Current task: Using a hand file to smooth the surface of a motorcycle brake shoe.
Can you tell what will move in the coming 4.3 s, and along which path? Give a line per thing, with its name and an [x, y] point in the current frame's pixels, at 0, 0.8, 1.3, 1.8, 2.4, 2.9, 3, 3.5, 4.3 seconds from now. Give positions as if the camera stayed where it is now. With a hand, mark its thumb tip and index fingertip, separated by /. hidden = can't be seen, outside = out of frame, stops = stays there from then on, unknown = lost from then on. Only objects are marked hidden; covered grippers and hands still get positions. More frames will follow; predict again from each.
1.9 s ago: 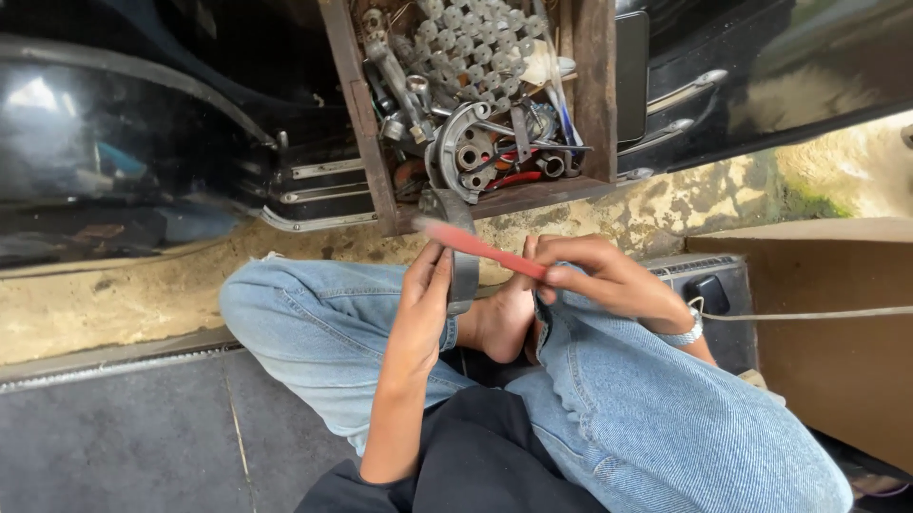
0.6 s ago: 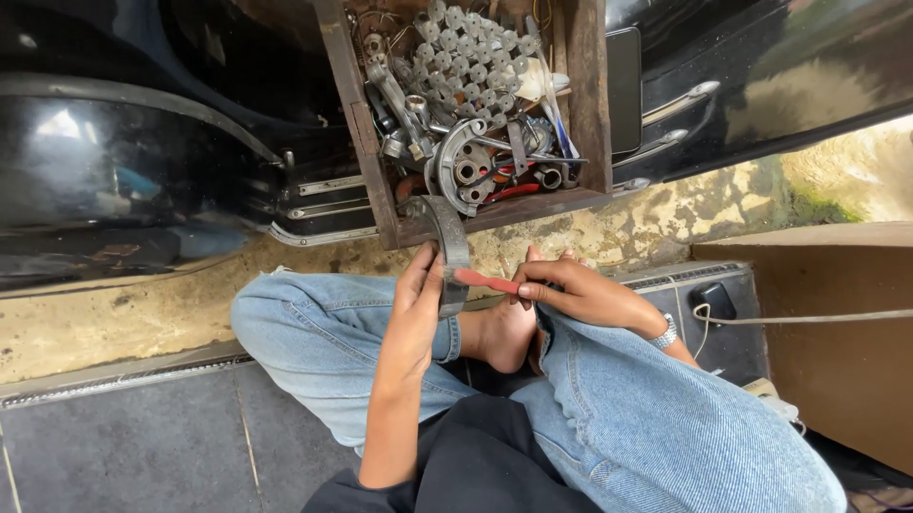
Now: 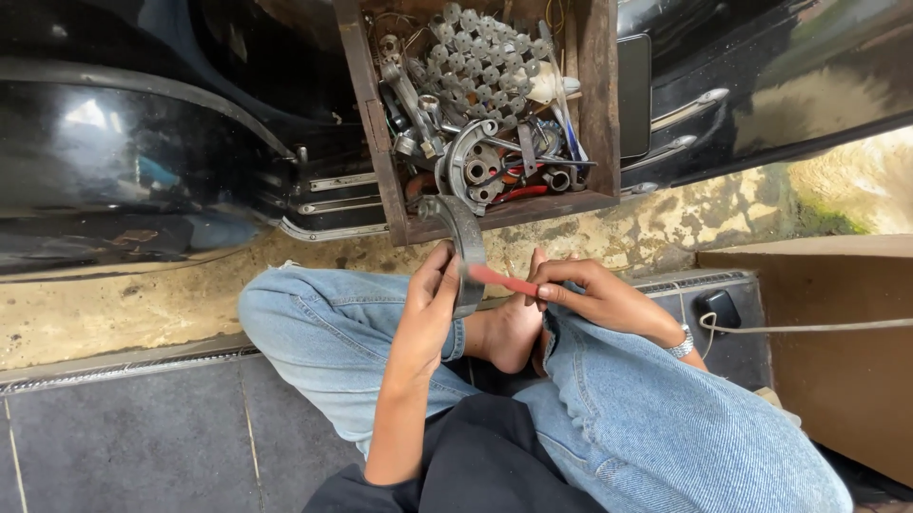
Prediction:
curved grey brake shoe: [466, 251] [471, 240] [468, 250] [472, 251] [467, 252] [468, 250] [463, 245] [467, 247] [447, 251]
red-handled wire brush: [504, 281] [506, 280] [580, 273] [585, 211] [497, 216] [507, 274] [505, 266] [503, 277] [646, 151]
left hand: [454, 258]/[472, 258] [452, 256]/[468, 248] [454, 252]/[477, 249] [457, 254]/[481, 250] [454, 252]/[475, 240] [456, 250]/[476, 241] [450, 250]/[470, 241] [451, 253]/[469, 239] [440, 257]/[446, 243]
right hand: [538, 287]/[538, 307] [536, 278]/[536, 294] [559, 281]/[546, 295] [561, 260]/[555, 278] [533, 264]/[537, 282] [522, 313]/[535, 310] [522, 303]/[535, 300] [516, 295]/[522, 289] [643, 119]/[643, 117]

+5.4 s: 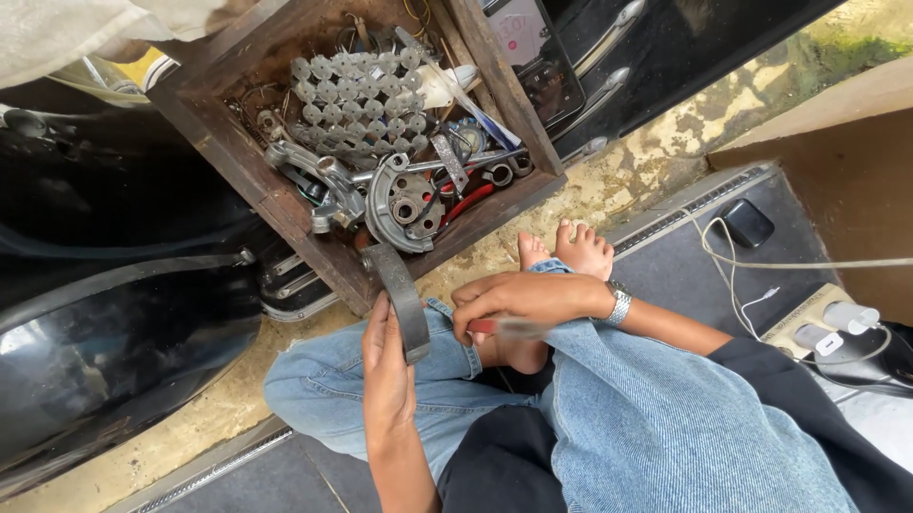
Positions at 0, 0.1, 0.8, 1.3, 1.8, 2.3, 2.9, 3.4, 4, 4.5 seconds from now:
curved grey brake shoe: [405, 299] [404, 299] [409, 287] [411, 292] [409, 293] [409, 290] [416, 288] [420, 279] stops
red-handled wire brush: [499, 328] [461, 314] [421, 326] [459, 343] [468, 329] [465, 287] [542, 293] [501, 314] [546, 367] [572, 323]
left hand: [396, 311]/[407, 288] [402, 319]/[404, 288] [392, 302]/[404, 282] [394, 303]/[409, 280] [394, 308]/[416, 284] [392, 306]/[412, 277] [402, 299]/[419, 273] [408, 300]/[425, 277] [411, 297]/[434, 288] [412, 296]/[438, 297]
right hand: [473, 339]/[473, 340] [471, 345]/[478, 343] [471, 303]/[463, 314] [482, 294]/[474, 317] [489, 282]/[485, 304] [520, 280]/[519, 307] [526, 279]/[527, 292] [544, 283]/[541, 297] [546, 283]/[543, 295] [569, 250]/[571, 270]

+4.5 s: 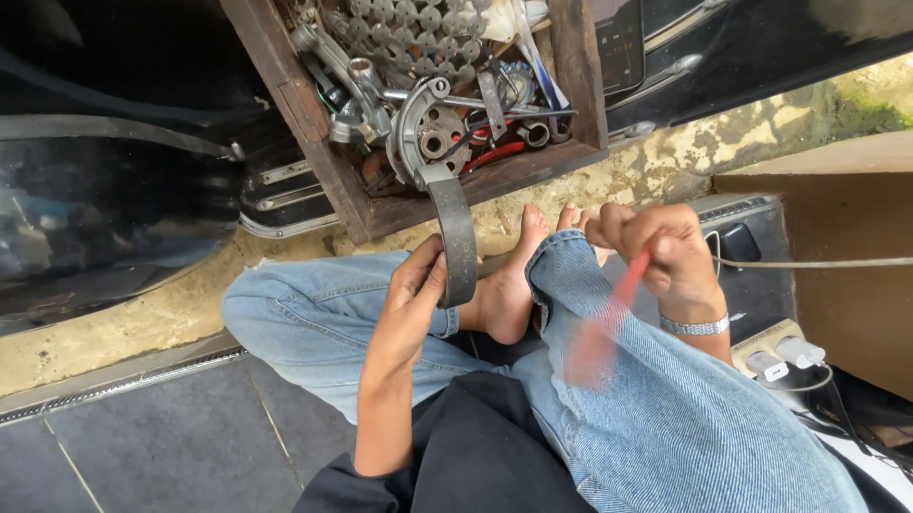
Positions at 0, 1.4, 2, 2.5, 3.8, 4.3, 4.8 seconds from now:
curved grey brake shoe: [455, 234] [462, 234] [456, 246] [439, 234] [438, 240] [428, 237] [432, 225]
red-handled wire brush: [613, 313] [498, 261] [545, 309] [483, 262] [460, 247] [457, 215] [473, 218]
left hand: [444, 252]/[470, 260] [468, 276]/[461, 247] [443, 265]/[464, 246] [422, 253]/[443, 239] [425, 238]/[450, 226] [417, 236]/[444, 224] [419, 234]/[442, 216]
right hand: [631, 238]/[622, 259] [584, 245]/[571, 271] [563, 273]/[581, 301] [561, 243]/[573, 276] [507, 256]/[520, 288] [501, 257]/[519, 288] [502, 261]/[514, 262]

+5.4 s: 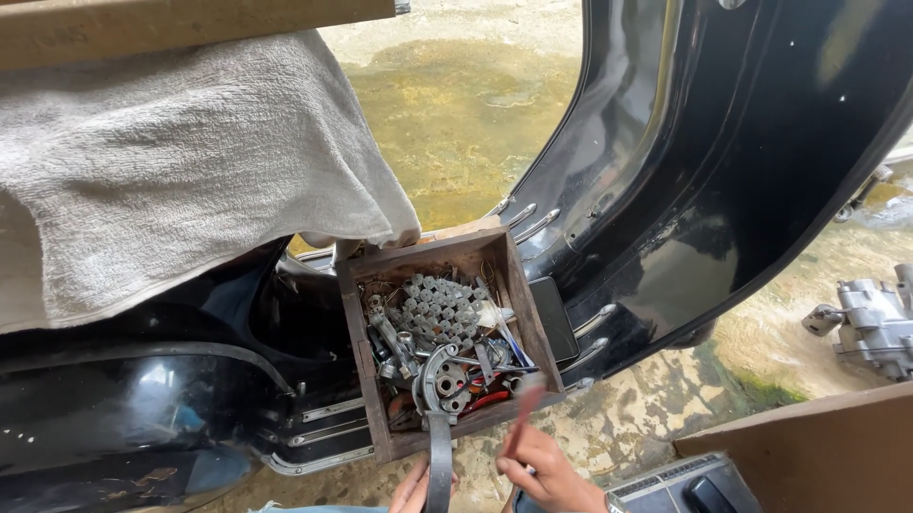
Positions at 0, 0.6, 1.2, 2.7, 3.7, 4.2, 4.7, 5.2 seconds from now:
curved grey brake shoe: [439, 459] [460, 455] [459, 424] [440, 439] [439, 440] [439, 437] [443, 447] [434, 441]
red-handled wire brush: [521, 418] [475, 433] [483, 424] [567, 412] [481, 447] [478, 449] [478, 449] [595, 424]
left hand: [432, 468]/[448, 455] [451, 462]/[465, 447] [452, 431]/[464, 412] [432, 446]/[449, 427] [431, 447]/[448, 426] [433, 448]/[451, 436] [433, 451]/[449, 430] [425, 450]/[441, 428]
right hand: [493, 465]/[504, 471] [495, 472]/[492, 471] [490, 463]/[489, 458] [513, 453]/[515, 461] [491, 477]/[492, 473] [488, 486]/[490, 483] [486, 492]/[487, 489] [513, 447]/[504, 455]

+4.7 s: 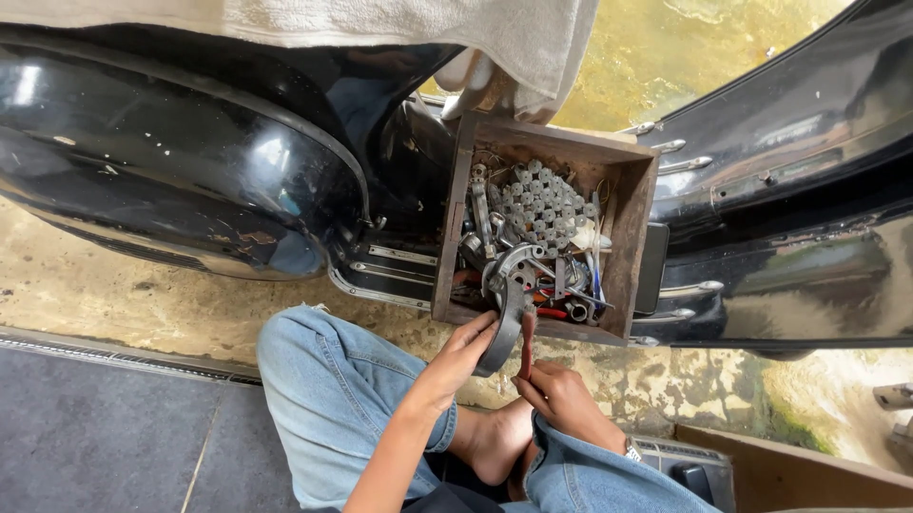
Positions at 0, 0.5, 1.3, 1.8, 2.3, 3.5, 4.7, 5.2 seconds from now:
curved grey brake shoe: [506, 326] [501, 318] [507, 318] [509, 317] [507, 315] [505, 314] [497, 323] [486, 336]
red-handled wire brush: [526, 345] [668, 378] [531, 334] [534, 329] [529, 332] [507, 364] [518, 360] [522, 387]
left hand: [499, 325]/[516, 316] [494, 321]/[509, 310] [497, 321]/[513, 309] [500, 317]/[514, 307] [499, 312]/[513, 303] [484, 317]/[496, 311] [482, 327]/[484, 316] [483, 343]/[508, 333]
right hand: [519, 383]/[519, 380] [570, 359]/[558, 361] [529, 371]/[526, 361] [533, 368]/[532, 365] [533, 358]/[539, 357] [546, 370]/[538, 389] [570, 371]/[556, 387] [574, 396]/[561, 411]

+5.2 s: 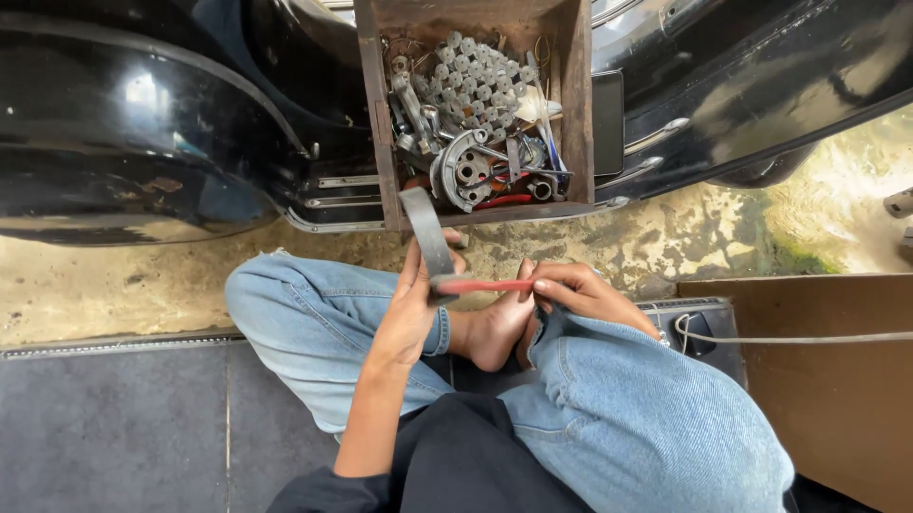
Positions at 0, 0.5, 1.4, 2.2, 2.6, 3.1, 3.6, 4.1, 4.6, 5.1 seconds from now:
curved grey brake shoe: [429, 242] [421, 239] [430, 192] [462, 168] [467, 173] [464, 168] [466, 176] [467, 177] [449, 170] [426, 189]
red-handled wire brush: [485, 286] [510, 268] [483, 248] [514, 194] [512, 191] [491, 212] [500, 205] [506, 200] [551, 209] [531, 219]
left hand: [426, 249]/[455, 234] [463, 266]/[435, 221] [467, 219]/[455, 196] [495, 174]/[494, 172] [506, 181]/[504, 172] [493, 179]/[494, 174] [496, 185]/[499, 180] [495, 185]/[502, 180] [490, 165]/[498, 165] [470, 183]/[474, 180]
right hand: [539, 284]/[530, 302] [557, 286]/[537, 298] [537, 240]/[522, 254] [554, 204]/[533, 199] [559, 201]/[541, 195] [544, 205]/[526, 204] [553, 204]/[535, 201] [558, 203]/[537, 199] [602, 195]/[575, 200] [587, 196]/[559, 202]

